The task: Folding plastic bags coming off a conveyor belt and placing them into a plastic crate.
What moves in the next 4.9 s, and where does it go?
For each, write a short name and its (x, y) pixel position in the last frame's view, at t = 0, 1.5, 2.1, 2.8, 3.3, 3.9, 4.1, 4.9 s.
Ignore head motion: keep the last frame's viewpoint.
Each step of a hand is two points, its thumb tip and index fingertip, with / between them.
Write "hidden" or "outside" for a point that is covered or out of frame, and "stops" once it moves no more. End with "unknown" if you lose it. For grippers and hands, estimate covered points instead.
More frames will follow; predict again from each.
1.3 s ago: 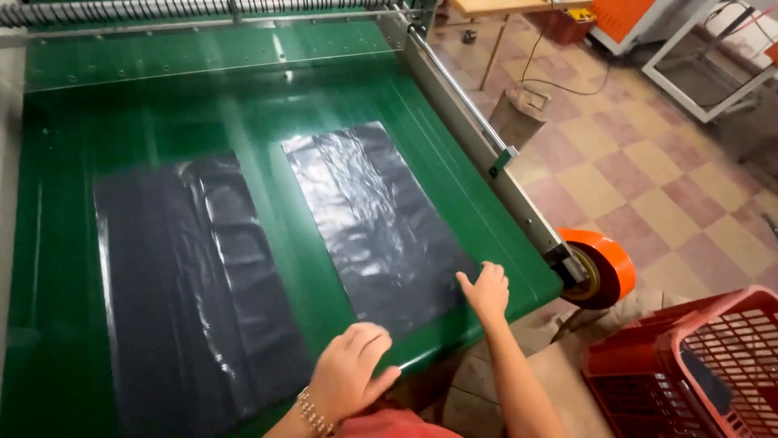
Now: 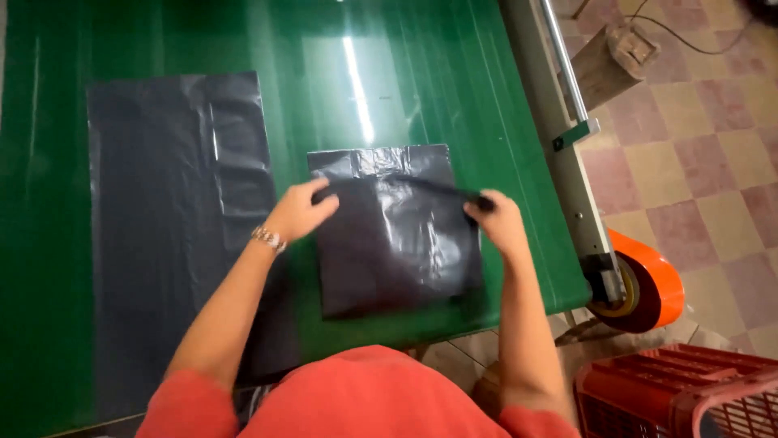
small black plastic bag: (391, 231) (394, 246) (396, 251) (400, 254) (421, 259) stops
large black plastic bag: (182, 237) (182, 237) (182, 237) (182, 237) (182, 237) (182, 237) (182, 237) (168, 256)
left hand: (337, 205)/(329, 189) (321, 220)/(337, 223) (368, 247)/(364, 220) (352, 294)/(350, 291) (389, 230)/(388, 250) (383, 291)/(361, 262) (317, 373)/(284, 325) (245, 368)/(233, 344)
right hand: (464, 211)/(474, 206) (462, 266)/(459, 265) (426, 264)/(418, 240) (386, 293)/(382, 257) (435, 295)/(427, 291) (428, 310)/(428, 311) (334, 355)/(324, 335) (236, 336)/(223, 334)

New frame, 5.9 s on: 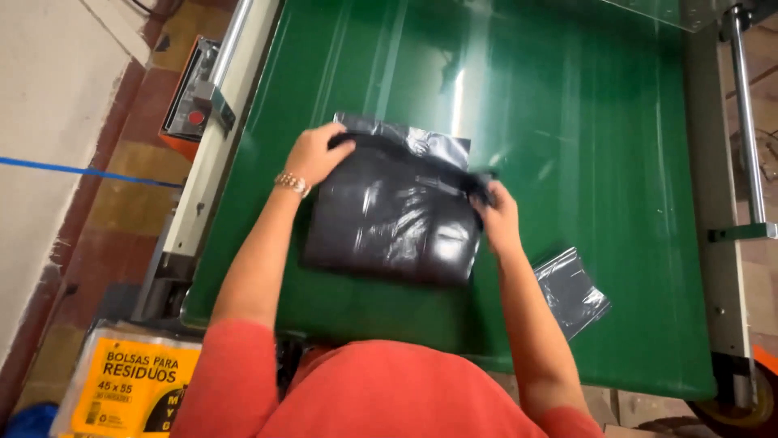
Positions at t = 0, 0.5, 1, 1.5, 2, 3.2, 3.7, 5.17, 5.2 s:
small black plastic bag: (571, 292) (571, 292) (571, 292) (571, 292) (571, 292) (571, 292) (562, 289) outside outside
large black plastic bag: (395, 204) (384, 191) (386, 216) (385, 225) (400, 241) (539, 293) (554, 286) outside outside
left hand: (352, 148)/(347, 137) (353, 131)/(346, 105) (314, 143)/(361, 164) (335, 229)/(322, 196) (378, 293)/(374, 285) (527, 266)/(515, 254) (563, 264)/(549, 258) outside outside
right hand: (474, 197)/(477, 194) (445, 150)/(462, 128) (445, 206)/(445, 202) (438, 263)/(431, 258) (373, 296)/(365, 286) (565, 313)/(602, 318) (580, 305)/(617, 302) outside outside

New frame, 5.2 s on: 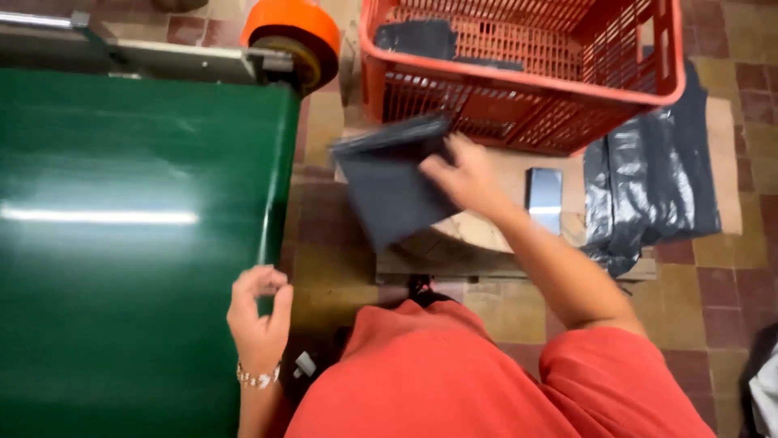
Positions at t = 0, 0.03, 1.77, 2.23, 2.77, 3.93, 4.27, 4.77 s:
small black plastic bag: (394, 176) (418, 150) hidden hidden hidden hidden hidden hidden
large black plastic bag: (394, 179) (419, 153) (487, 58) hidden hidden hidden hidden hidden
left hand: (284, 286)/(271, 269) (288, 286)/(277, 272) (352, 286)/(341, 280) (283, 379)/(279, 374) outside unknown
right hand: (424, 162)/(426, 145) (451, 136)/(454, 120) (510, 46)/(524, 57) (396, 99)/(406, 100) (227, 328)/(232, 320) (211, 237)/(217, 234) (220, 218)/(225, 215) (209, 215)/(198, 194)

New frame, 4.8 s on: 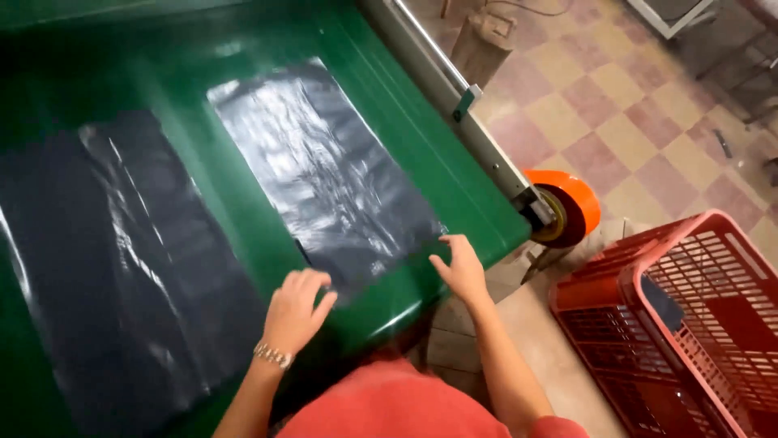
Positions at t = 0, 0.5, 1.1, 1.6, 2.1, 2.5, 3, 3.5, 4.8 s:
small black plastic bag: (322, 176) (341, 216) (356, 226) (351, 212) (355, 222) (352, 213) (351, 210) (358, 243) (383, 252)
left hand: (334, 295)/(328, 282) (361, 335)/(352, 296) (383, 342)/(360, 299) (353, 336)/(352, 325) (294, 198)/(287, 195) (292, 192)/(277, 182) (339, 204)/(345, 208) (281, 241)/(283, 245) (358, 243)/(364, 271)
right hand: (433, 258)/(441, 241) (415, 249)/(449, 232) (430, 255)/(443, 240) (474, 253)/(453, 233) (399, 192)/(403, 185) (379, 172)/(385, 140) (370, 166)/(369, 150) (419, 249)/(412, 247) (387, 300)/(390, 304)

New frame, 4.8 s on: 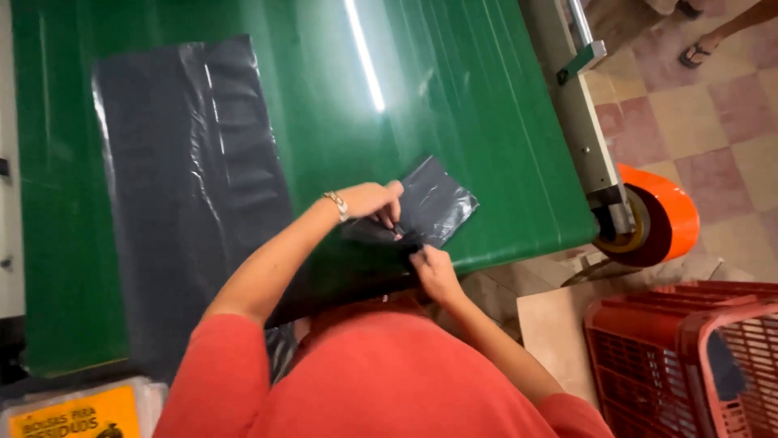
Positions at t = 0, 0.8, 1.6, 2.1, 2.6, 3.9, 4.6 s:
large black plastic bag: (194, 201) (194, 201) (188, 200) (194, 219) (195, 215) (233, 172) (226, 173)
left hand: (401, 190)/(397, 220) (314, 330)/(290, 277) (256, 340)/(234, 301) (199, 311)/(192, 304) (193, 310)/(175, 306) (143, 175)/(140, 180) (225, 186)/(215, 168)
right hand: (413, 256)/(414, 260) (341, 282)/(337, 265) (258, 275)/(247, 278) (239, 333)/(232, 273) (247, 273)/(231, 262) (244, 134)/(258, 118) (235, 109)/(233, 91)

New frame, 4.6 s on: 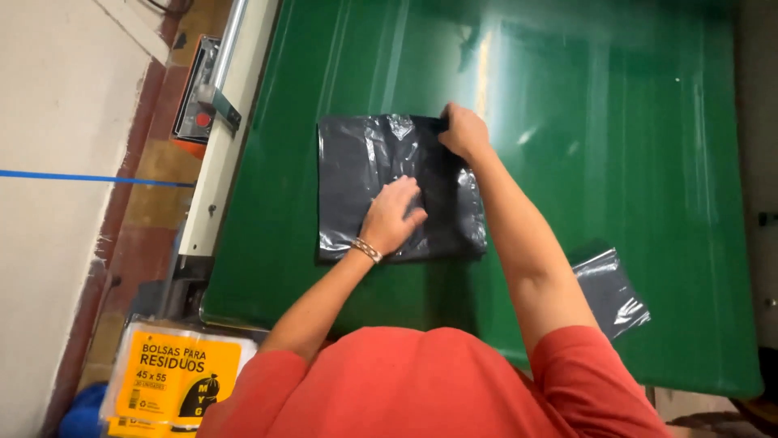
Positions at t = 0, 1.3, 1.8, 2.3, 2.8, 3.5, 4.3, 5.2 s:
small black plastic bag: (610, 293) (610, 293) (610, 293) (610, 293) (605, 292) (644, 350) outside outside
large black plastic bag: (399, 186) (398, 243) (425, 239) (478, 270) (605, 289) (649, 336) outside outside
left hand: (426, 211)/(418, 188) (371, 297)/(366, 288) (403, 231)/(382, 228) (462, 268)/(446, 253) (607, 265)/(587, 252) (663, 334)/(671, 320) outside outside
right hand: (442, 136)/(446, 119) (375, 295)/(371, 278) (437, 265)/(434, 256) (495, 290)/(519, 284) (635, 312)/(674, 316) (656, 365)/(728, 346) outside outside

